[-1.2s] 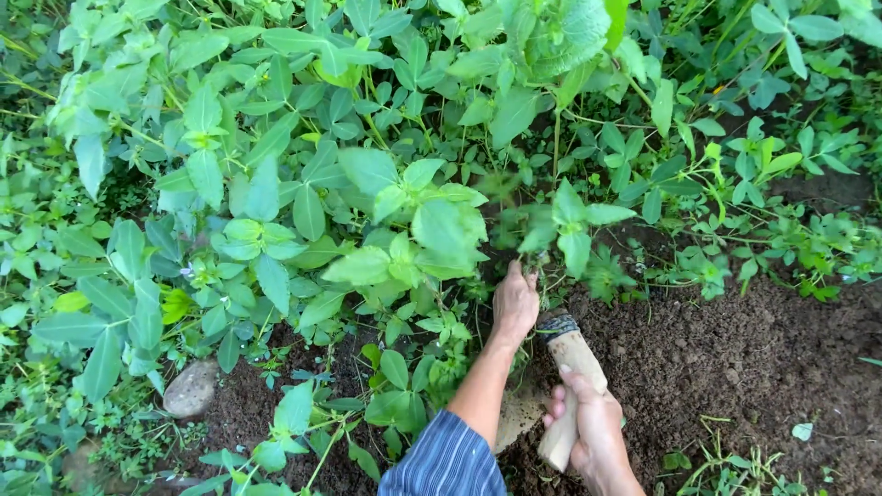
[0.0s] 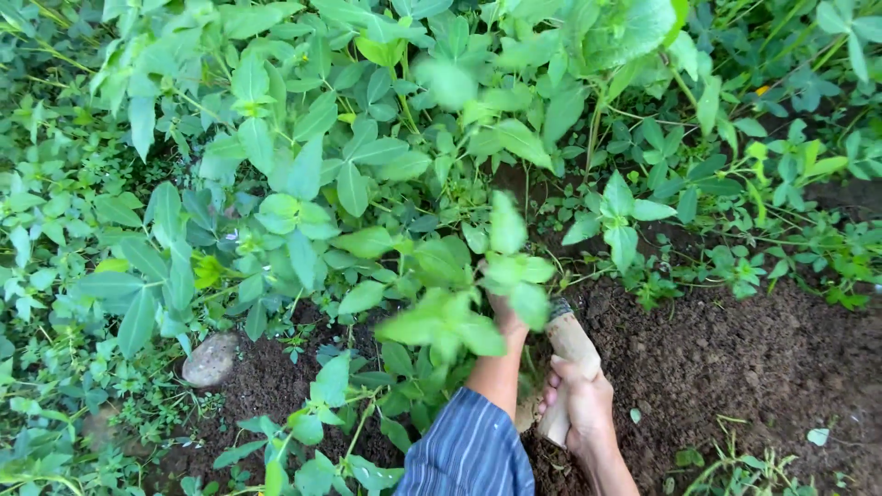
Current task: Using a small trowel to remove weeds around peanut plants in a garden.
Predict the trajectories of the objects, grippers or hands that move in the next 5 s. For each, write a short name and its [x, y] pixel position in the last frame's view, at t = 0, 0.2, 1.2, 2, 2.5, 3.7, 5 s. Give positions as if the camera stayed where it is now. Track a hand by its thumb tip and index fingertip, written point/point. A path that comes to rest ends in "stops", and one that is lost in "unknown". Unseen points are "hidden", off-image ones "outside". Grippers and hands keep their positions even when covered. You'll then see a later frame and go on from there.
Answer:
small trowel with wooden handle: [571, 342] [551, 348] [575, 310] [581, 355] [563, 340] [524, 356] [525, 417]
bunch of green weeds: [475, 269] [448, 256] [502, 210] [419, 249] [467, 229] [397, 277] [470, 320]
left hand: [494, 274]/[480, 265] [494, 281]/[486, 275] [550, 242]/[537, 229] [443, 280]/[439, 281] [503, 257]/[485, 246] [382, 253]/[375, 251] [457, 349]/[450, 338]
right hand: [555, 358]/[558, 358] [546, 385]/[565, 353] [555, 321]/[559, 318] [570, 391]/[580, 370] [550, 367]/[557, 365] [519, 404]/[529, 374] [508, 443]/[522, 431]

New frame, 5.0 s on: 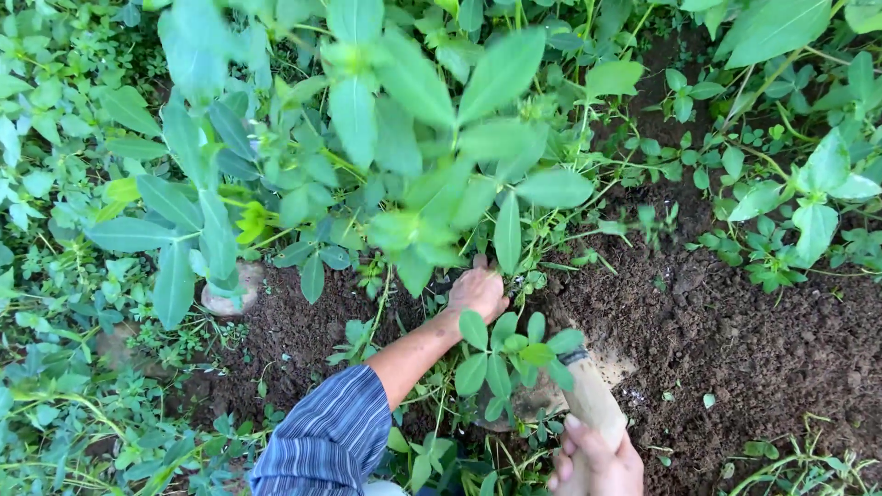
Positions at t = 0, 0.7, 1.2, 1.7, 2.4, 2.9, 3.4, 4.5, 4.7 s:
small trowel with wooden handle: [587, 391] [540, 394] [574, 362] [568, 360] [548, 359] [579, 342] [526, 346] [546, 312] [528, 286]
bunch of green weeds: [517, 276] [479, 283] [419, 266] [440, 305] [394, 309] [507, 255] [450, 250] [455, 225] [450, 224]
left hand: [500, 305]/[492, 293] [452, 319]/[450, 320] [412, 283]/[404, 289] [468, 351]/[454, 313] [411, 278]/[416, 276] [526, 264]/[491, 245] [457, 256]/[458, 269] [469, 247]/[455, 254] [464, 244]/[455, 253]
right hand: [570, 418]/[580, 404] [562, 445]/[556, 377] [584, 414]/[586, 375] [568, 412]/[584, 371] [551, 424]/[549, 371] [575, 385]/[579, 375] [539, 394]/[544, 342] [562, 366]/[560, 356] [537, 326]/[534, 305]

